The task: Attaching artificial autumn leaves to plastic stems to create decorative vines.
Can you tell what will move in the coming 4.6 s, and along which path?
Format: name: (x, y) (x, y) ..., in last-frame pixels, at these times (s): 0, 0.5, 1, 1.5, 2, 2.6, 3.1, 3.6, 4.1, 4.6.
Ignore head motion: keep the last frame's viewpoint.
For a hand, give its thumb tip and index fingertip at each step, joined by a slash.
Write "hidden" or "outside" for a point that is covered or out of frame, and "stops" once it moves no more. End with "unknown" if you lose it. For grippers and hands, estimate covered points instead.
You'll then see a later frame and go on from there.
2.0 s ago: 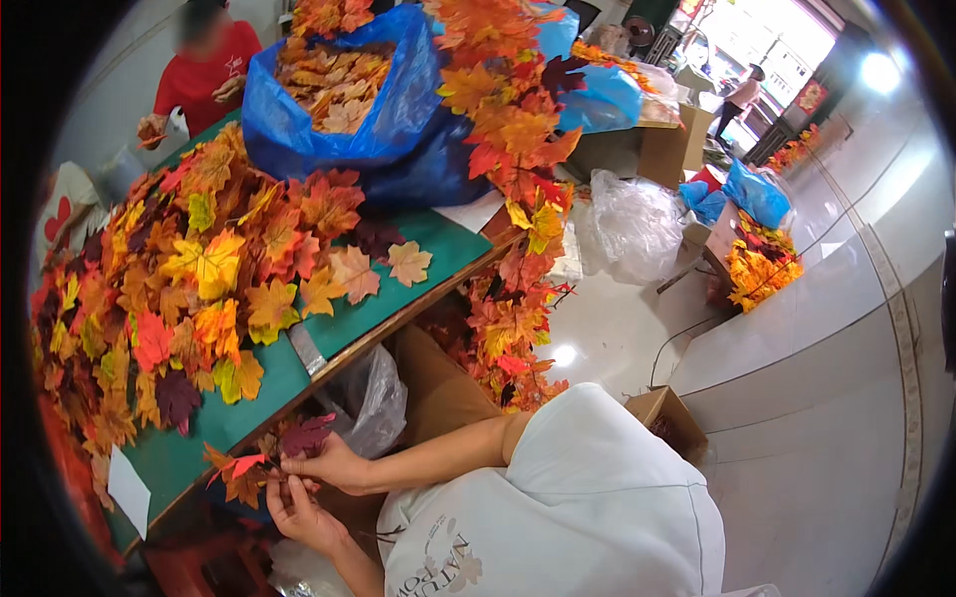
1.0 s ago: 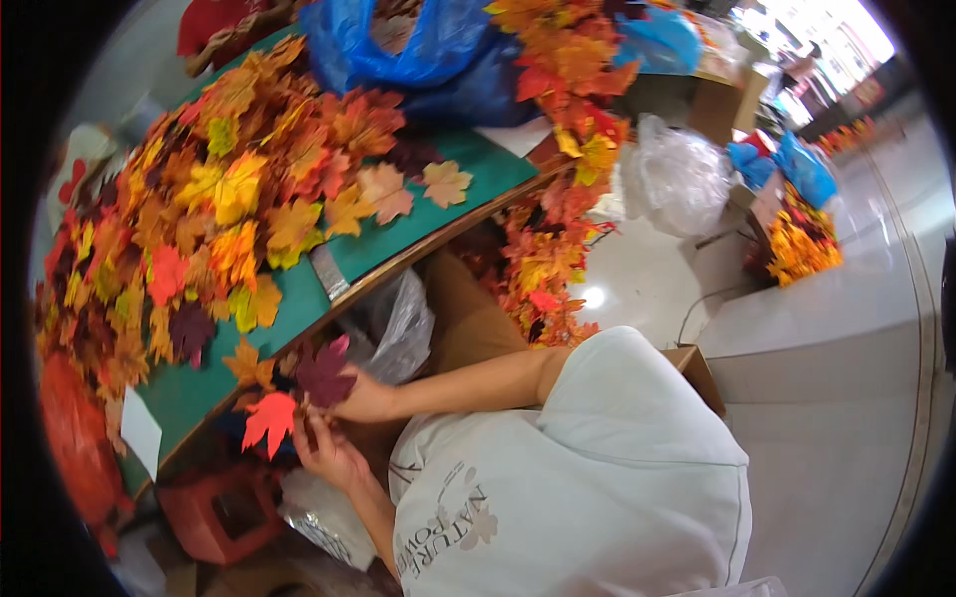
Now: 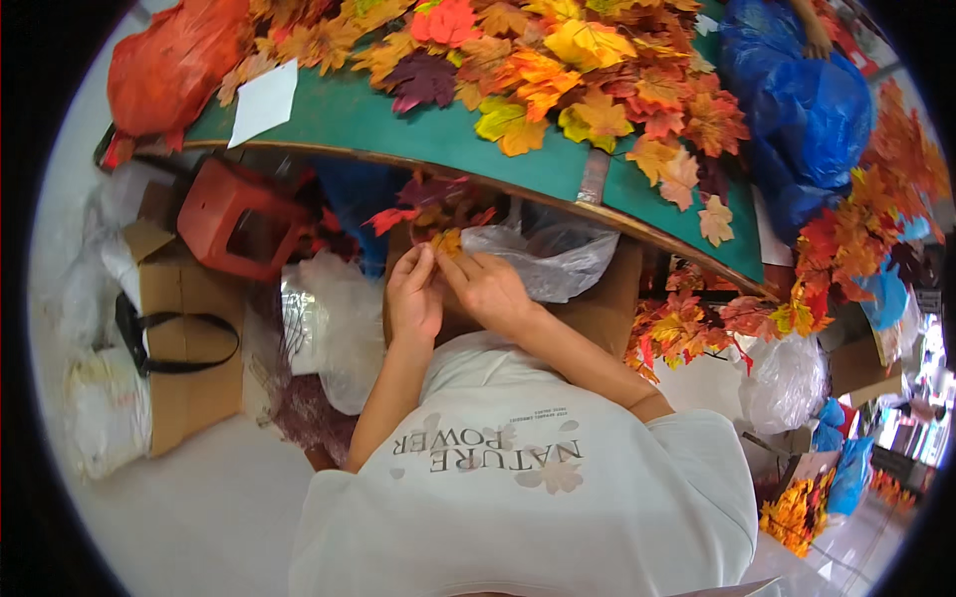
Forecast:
brown vine stem with autumn leaves: (429, 224) (397, 226) (405, 227) (406, 226) (416, 244) (424, 244) stops
left hand: (424, 249)/(427, 242) (390, 258)/(389, 245) (381, 271)/(382, 260) (387, 276)/(389, 264) (412, 288)/(412, 279) stops
right hand: (462, 278)/(449, 250) (610, 198)/(610, 186) (710, 199)/(712, 190) (714, 201)/(712, 190) (678, 146)/(679, 135) (579, 51)/(581, 16) (547, 40)/(565, 12) outside outside (676, 43)/(675, 33)

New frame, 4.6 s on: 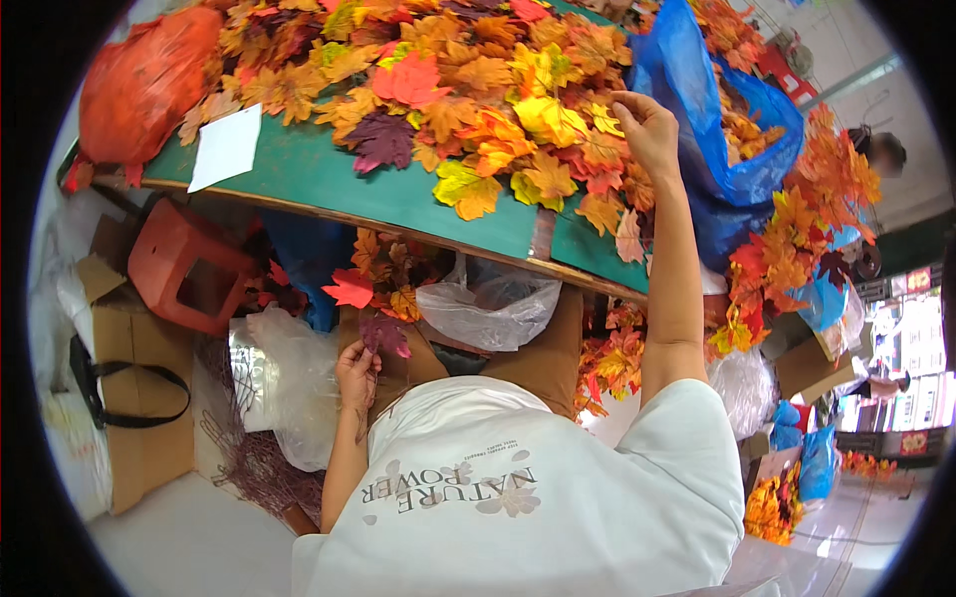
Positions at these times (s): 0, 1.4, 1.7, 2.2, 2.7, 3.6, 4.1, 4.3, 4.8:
brown vine stem with autumn leaves: (376, 303) (370, 300) (371, 293) (378, 300) (391, 270) (402, 269) stops
orange-red two-leaf sprig: hidden hidden hidden hidden (635, 148) (478, 255) (485, 260) (484, 261) (478, 266)
left hand: (369, 348)/(369, 339) (356, 343)/(353, 330) (362, 338)/(362, 325) (373, 341)/(373, 331) (400, 309)/(398, 292) (436, 289)/(429, 274) (442, 291)/(435, 275) stops
right hand: (615, 104)/(614, 94) (587, 138)/(589, 132) (588, 133)/(589, 124) (588, 131)/(589, 123) (635, 153)/(631, 151) (456, 270)/(457, 260) (461, 275)/(463, 265) (459, 278)/(462, 268) (451, 290)/(458, 275)

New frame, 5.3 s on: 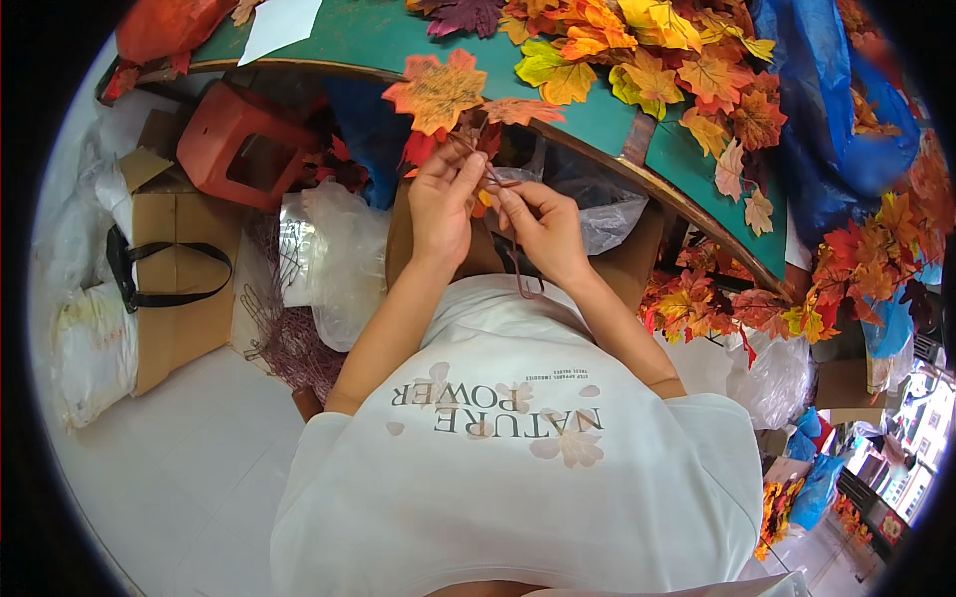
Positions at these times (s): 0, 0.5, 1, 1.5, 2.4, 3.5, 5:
brown vine stem with autumn leaves: (469, 146) (451, 160) (450, 164) (451, 159) (465, 154) stops
orange-red two-leaf sprig: (466, 101) (426, 143) (433, 145) (443, 133) (455, 131) stops
pale peach two-leaf sprig: (744, 191) (744, 191) (742, 181) (644, 168) (552, 167) stops
left hand: (477, 160)/(473, 148) (471, 187)/(478, 177) (459, 204)/(465, 189) (501, 197)/(503, 171) (518, 190)/(513, 161) (527, 190)/(523, 158) (527, 191)/(525, 160)
right hand: (504, 196)/(494, 192) (624, 200)/(626, 167) (762, 199)/(762, 187) (667, 178)/(663, 172) (540, 182)/(540, 170) (548, 178)/(546, 171) (551, 181)/(546, 176)

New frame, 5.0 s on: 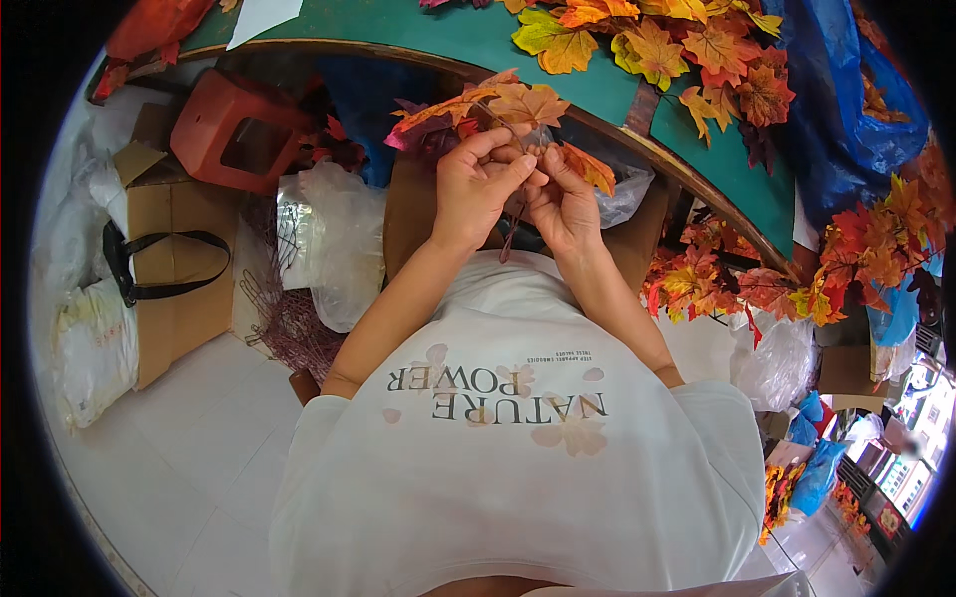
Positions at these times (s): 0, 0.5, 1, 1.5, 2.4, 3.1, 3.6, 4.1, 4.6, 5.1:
brown vine stem with autumn leaves: (466, 127) (473, 125) (472, 124) (475, 129) (379, 120) (416, 129) (473, 131) (489, 139) (475, 127) (472, 137)
pale peach two-leaf sprig: (556, 137) (560, 138) (566, 142) (558, 160) (321, 127) (373, 114) (443, 112) (473, 116) (459, 99) (456, 107)
left hand: (529, 159)/(527, 128) (537, 161)/(532, 129) (538, 158)/(534, 127) (525, 156)/(521, 128) (364, 112)/(370, 112) (397, 120)/(427, 111) (459, 163)/(500, 146) (479, 159)/(489, 162) (468, 155)/(472, 144) (458, 186)/(466, 164)
right hand: (555, 149)/(549, 145) (555, 152)/(551, 147) (557, 160)/(561, 149) (558, 160)/(550, 146) (550, 210)/(534, 187) (476, 228)/(465, 179) (513, 210)/(480, 167) (517, 207)/(518, 205) (687, 79)/(695, 65) (707, 26)/(720, 31)

